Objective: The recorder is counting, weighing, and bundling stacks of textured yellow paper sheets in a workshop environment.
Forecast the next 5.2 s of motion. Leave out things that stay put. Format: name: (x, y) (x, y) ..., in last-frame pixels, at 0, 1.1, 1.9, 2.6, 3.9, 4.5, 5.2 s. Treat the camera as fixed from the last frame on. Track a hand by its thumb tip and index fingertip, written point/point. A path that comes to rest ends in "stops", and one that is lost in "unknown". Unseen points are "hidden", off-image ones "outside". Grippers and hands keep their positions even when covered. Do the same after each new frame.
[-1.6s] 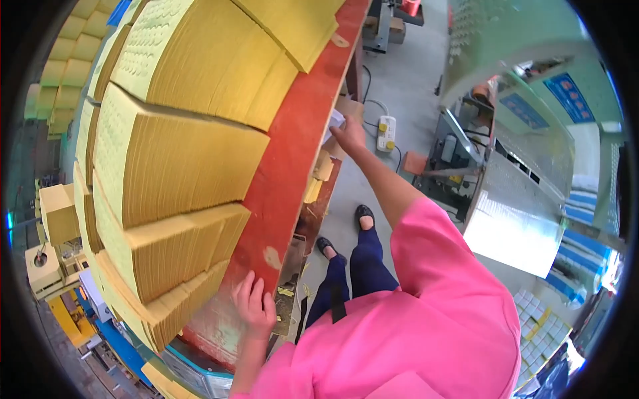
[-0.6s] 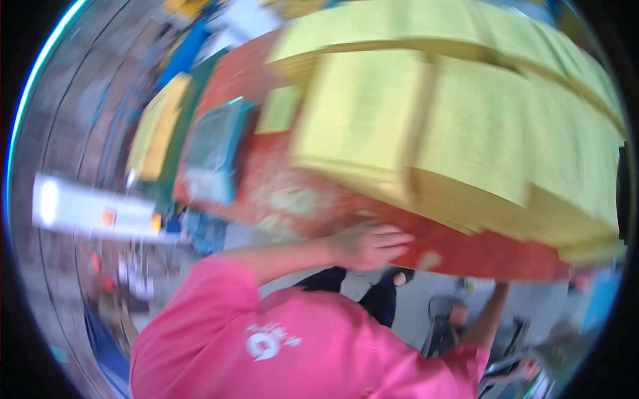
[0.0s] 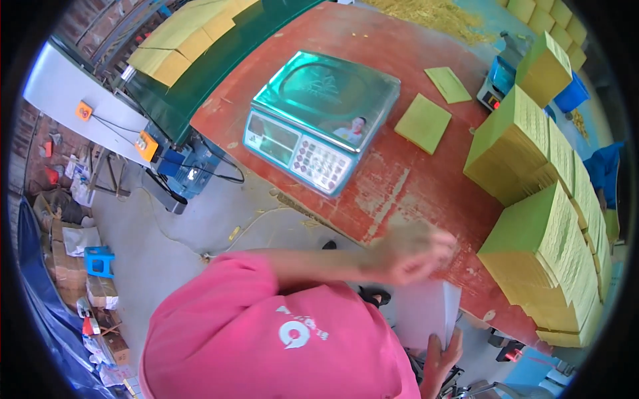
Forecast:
small pile of white sheets: (427, 314) (343, 122) (345, 119) (346, 120) (342, 127) (344, 117) (344, 117)
white cover sheet: hidden hidden hidden hidden (346, 124) (341, 115) (409, 204)
white cover sheet: hidden hidden hidden hidden hidden (361, 121) (448, 232)
left hand: (434, 261)/(444, 254) (379, 124)/(362, 125) (374, 124)/(355, 119) (364, 121)/(355, 118) (363, 106)/(357, 114) (342, 105)/(343, 108) (390, 175)/(402, 175)
right hand: (434, 339)/(447, 326) (377, 148)/(383, 137) (368, 162)/(374, 138) (378, 149)/(379, 134) (371, 111)/(369, 108) (364, 114)/(371, 114) (458, 251)/(456, 260)

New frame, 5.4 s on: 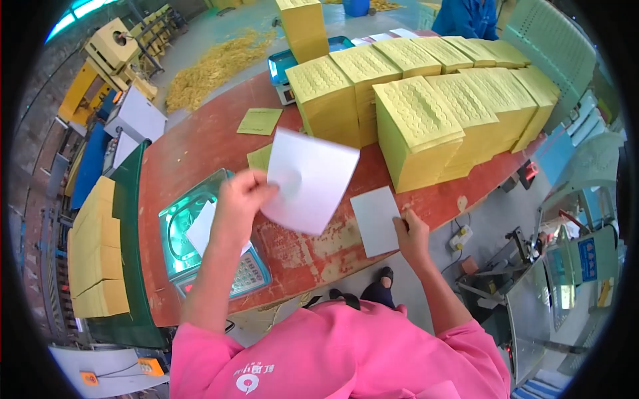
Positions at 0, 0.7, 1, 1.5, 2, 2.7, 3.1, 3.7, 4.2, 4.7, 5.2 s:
white cover sheet: (310, 182) (395, 117) (391, 121) (393, 118) (387, 118) (395, 118) (390, 120) (409, 198) (309, 174) (495, 275) (525, 301)
white cover sheet: (377, 221) (366, 244) (367, 248) (370, 250) (371, 252) (417, 220) (413, 208) (395, 260) (410, 259) (522, 346) (531, 351)
stack of textured yellow paper: (417, 133) (417, 133) (417, 133) (417, 133) (417, 133) (416, 148) (405, 156) (397, 217) (375, 204) (506, 300) (524, 325)
left hand: (273, 187)/(276, 186) (372, 106)/(371, 107) (365, 104)/(367, 113) (367, 101)/(367, 114) (367, 108)/(364, 118) (404, 99)/(392, 90) (408, 104)/(395, 101) (415, 176)/(427, 160) (357, 154)/(364, 147) (507, 279)/(507, 279) (537, 298)/(534, 299)
right hand: (396, 220)/(403, 224) (381, 241)/(387, 238) (382, 244)/(387, 240) (384, 245)/(388, 241) (384, 246)/(388, 242) (438, 219)/(436, 213) (432, 206)/(430, 199) (405, 261)/(401, 255) (422, 268)/(420, 267) (525, 356)/(527, 344) (529, 355)/(529, 348)

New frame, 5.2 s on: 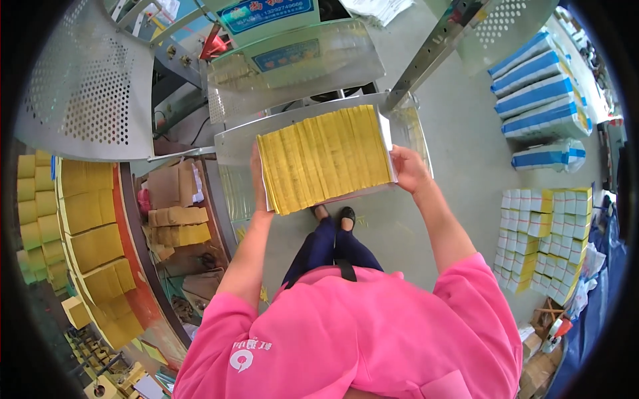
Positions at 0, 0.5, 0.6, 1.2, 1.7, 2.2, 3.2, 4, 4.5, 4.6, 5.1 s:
stack of textured yellow paper: (323, 160) (324, 163) (324, 164) (321, 166) (316, 166) (320, 166) (348, 111) (354, 107) (346, 106) (334, 112) (327, 111)
left hand: (267, 153)/(279, 146) (243, 170)/(259, 159) (249, 175)/(263, 164) (252, 180)/(268, 174) (249, 181)/(266, 176) (266, 169)/(278, 171) (288, 125)/(288, 114) (286, 123)/(292, 110) (286, 128)/(291, 117) (284, 131)/(288, 122) (285, 129)/(285, 123)
right hand: (391, 149)/(378, 145) (377, 145)/(378, 134) (377, 147)/(376, 136) (386, 143)/(372, 152) (376, 143)/(364, 148) (369, 148)/(361, 147) (427, 108)/(426, 87) (298, 114)/(295, 70) (293, 124)/(292, 69) (344, 84)/(356, 35) (387, 108)/(388, 71)

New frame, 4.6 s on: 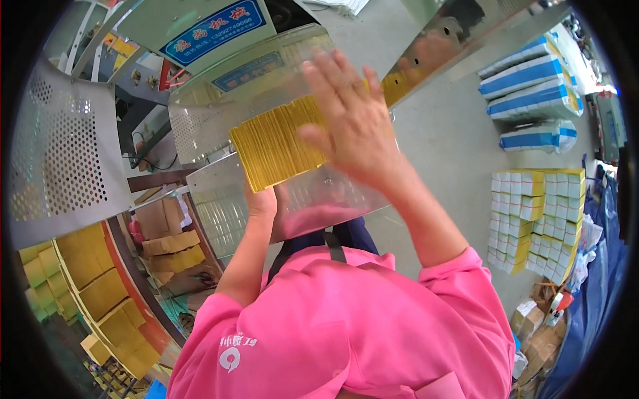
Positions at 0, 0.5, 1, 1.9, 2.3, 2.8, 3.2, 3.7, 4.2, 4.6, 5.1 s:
stack of textured yellow paper: (305, 135) (297, 135) (310, 129) (309, 165) (313, 166) (306, 152) (304, 146) (298, 156) (299, 169) (302, 166) (290, 142)
left hand: (254, 164)/(259, 150) (255, 161)/(255, 152) (248, 154)/(255, 143) (250, 174)/(258, 171) (243, 173)/(259, 173) (242, 172)/(256, 165) (240, 175)/(246, 162) (219, 174)/(235, 162) (219, 178)/(248, 184) (226, 188)/(241, 175) (229, 160)/(243, 141)
right hand: (302, 129)/(311, 65) (355, 148)/(353, 106) (361, 154)/(366, 134) (359, 149)/(366, 131) (370, 139)/(368, 129) (368, 134)/(355, 125) (364, 133)/(358, 120) (365, 132)/(352, 126) (356, 137)/(349, 140) (365, 136)/(350, 125) (344, 126)/(335, 108)

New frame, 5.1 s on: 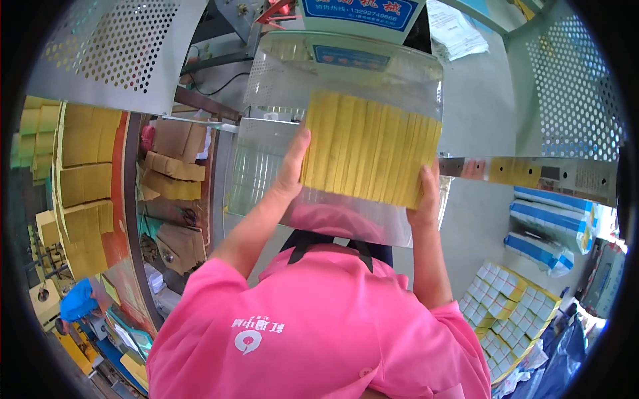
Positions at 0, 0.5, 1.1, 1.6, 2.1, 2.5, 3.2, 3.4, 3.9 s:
stack of textured yellow paper: (369, 150) (372, 125) (374, 127) (383, 130) (372, 134) (358, 149) (334, 159) (335, 157) (351, 160)
left hand: (307, 132)/(323, 121) (323, 113)/(330, 102) (331, 113)/(334, 107) (344, 116)/(343, 111) (325, 126)/(332, 120) (276, 129)/(287, 128) (276, 129)/(295, 136) (283, 129)/(294, 137) (318, 153)/(331, 151)
right hand: (426, 166)/(422, 144) (422, 137)/(417, 122) (422, 134)/(416, 123) (425, 138)/(414, 129) (417, 142)/(412, 127) (429, 171)/(425, 167) (389, 174)/(384, 161) (385, 167)/(384, 161) (423, 149)/(424, 142)

